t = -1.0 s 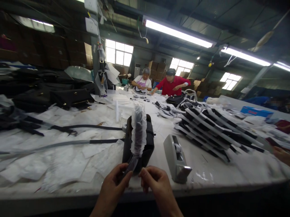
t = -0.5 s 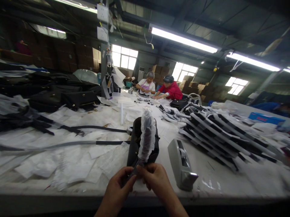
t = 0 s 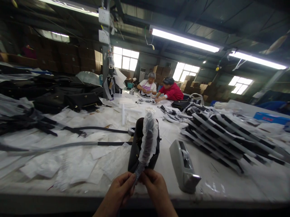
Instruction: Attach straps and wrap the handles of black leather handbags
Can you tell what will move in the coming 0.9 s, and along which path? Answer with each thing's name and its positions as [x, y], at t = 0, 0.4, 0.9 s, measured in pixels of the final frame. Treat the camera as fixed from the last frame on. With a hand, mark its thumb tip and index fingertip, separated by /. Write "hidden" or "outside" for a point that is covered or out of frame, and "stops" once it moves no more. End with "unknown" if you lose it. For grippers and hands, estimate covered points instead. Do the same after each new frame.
left hand: [137, 173]/[135, 186] [140, 176]/[137, 189] [138, 176]/[136, 192]
right hand: [140, 172]/[138, 179] [136, 172]/[134, 174] [147, 165]/[133, 172]

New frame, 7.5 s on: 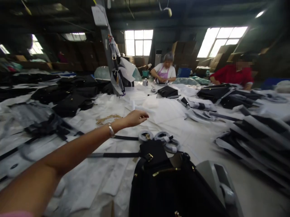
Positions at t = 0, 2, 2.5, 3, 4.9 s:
black leather handbag with gold clasp: hidden [196, 203] [173, 188] [149, 216] outside
black leather strap in translucent sleeve: [102, 155] [102, 155] [102, 155] [102, 155] [118, 145]
left hand: [146, 120]/[147, 120] [145, 193]/[154, 184] [116, 172]/[126, 159] [124, 213]/[129, 187] [116, 144]/[116, 143]

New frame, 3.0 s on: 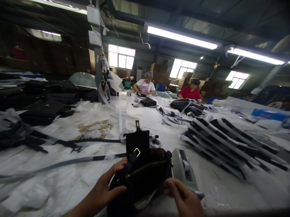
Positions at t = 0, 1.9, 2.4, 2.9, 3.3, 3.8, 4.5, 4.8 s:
black leather strap in translucent sleeve: [94, 159] [109, 146] [105, 144] [93, 152] [74, 180] [73, 185] [68, 184] [71, 183]
left hand: [123, 186]/[125, 169] [107, 146]/[106, 146] [103, 146]/[105, 143] [90, 152]/[94, 150] [70, 177]/[75, 175] [63, 185]/[68, 183] [51, 193]/[53, 199] [51, 194]/[50, 203]

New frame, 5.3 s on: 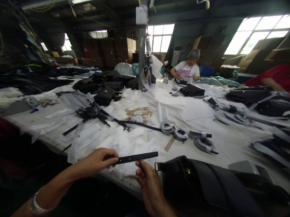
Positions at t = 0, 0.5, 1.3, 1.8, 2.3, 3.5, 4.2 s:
black leather strap in translucent sleeve: [130, 159] [124, 161] [130, 161] [125, 157] [109, 151] outside outside
left hand: [120, 159]/[118, 165] [119, 158]/[113, 167] [132, 155]/[132, 154] [120, 156]/[124, 145] [56, 141]/[67, 133] outside outside
right hand: [143, 160]/[139, 162] [143, 160]/[141, 164] [131, 160]/[124, 170] [132, 155]/[127, 161] [126, 153]/[126, 149] outside outside

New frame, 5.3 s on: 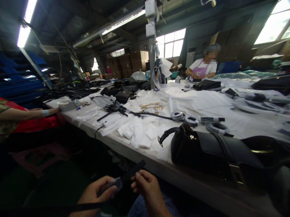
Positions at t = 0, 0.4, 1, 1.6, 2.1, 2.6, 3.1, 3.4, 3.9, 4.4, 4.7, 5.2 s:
black leather handbag with gold clasp: [222, 156] [222, 156] [222, 156] [222, 156] [222, 156] [222, 156] [222, 156] [221, 157] [200, 156] [198, 157] [201, 157] [200, 160]
black leather strap in translucent sleeve: [123, 179] [122, 177] [122, 178] [126, 176] [149, 170] [213, 170] [236, 128] [240, 129] [227, 138] [241, 152] [250, 151] [245, 153]
left hand: [117, 185]/[116, 186] [105, 189]/[116, 184] [105, 193]/[118, 185] [107, 193]/[119, 184] [139, 173]/[142, 169] [215, 174]/[212, 156] [289, 145]/[284, 141] [275, 131]/[262, 131] [247, 149]/[235, 145] [241, 149]/[243, 150] [250, 153]/[246, 148] [243, 163]/[247, 157]
right hand: [136, 172]/[132, 179] [137, 174]/[132, 172] [143, 170]/[137, 174] [148, 171]/[140, 169] [171, 169]/[167, 168] [225, 175]/[218, 182] outside [269, 153]/[265, 142] [230, 153]/[237, 146] [232, 156]/[242, 150] [242, 160]/[250, 150] [261, 163]/[250, 159]

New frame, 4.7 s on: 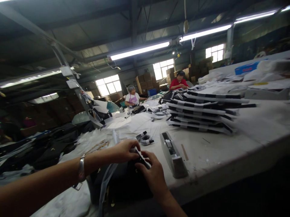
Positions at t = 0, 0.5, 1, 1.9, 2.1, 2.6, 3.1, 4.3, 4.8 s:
black leather strap in translucent sleeve: [140, 154] [137, 158] [140, 164] [153, 170] [154, 169] [155, 170] [145, 166] [140, 162] [132, 159]
left hand: [138, 156]/[140, 152] [138, 166]/[141, 159] [137, 167]/[138, 161] [135, 167]/[138, 161] [135, 168]/[138, 161] [134, 167]/[137, 161] [129, 168]/[132, 151] [134, 157]/[133, 157] [126, 149]/[128, 149]
right hand: [138, 163]/[140, 153] [140, 160]/[141, 160] [154, 165]/[155, 170] [183, 176]/[181, 177] [186, 177]/[185, 177] [191, 183]/[190, 181] [152, 172]/[148, 167] [142, 166]/[141, 157] [133, 166]/[133, 156]

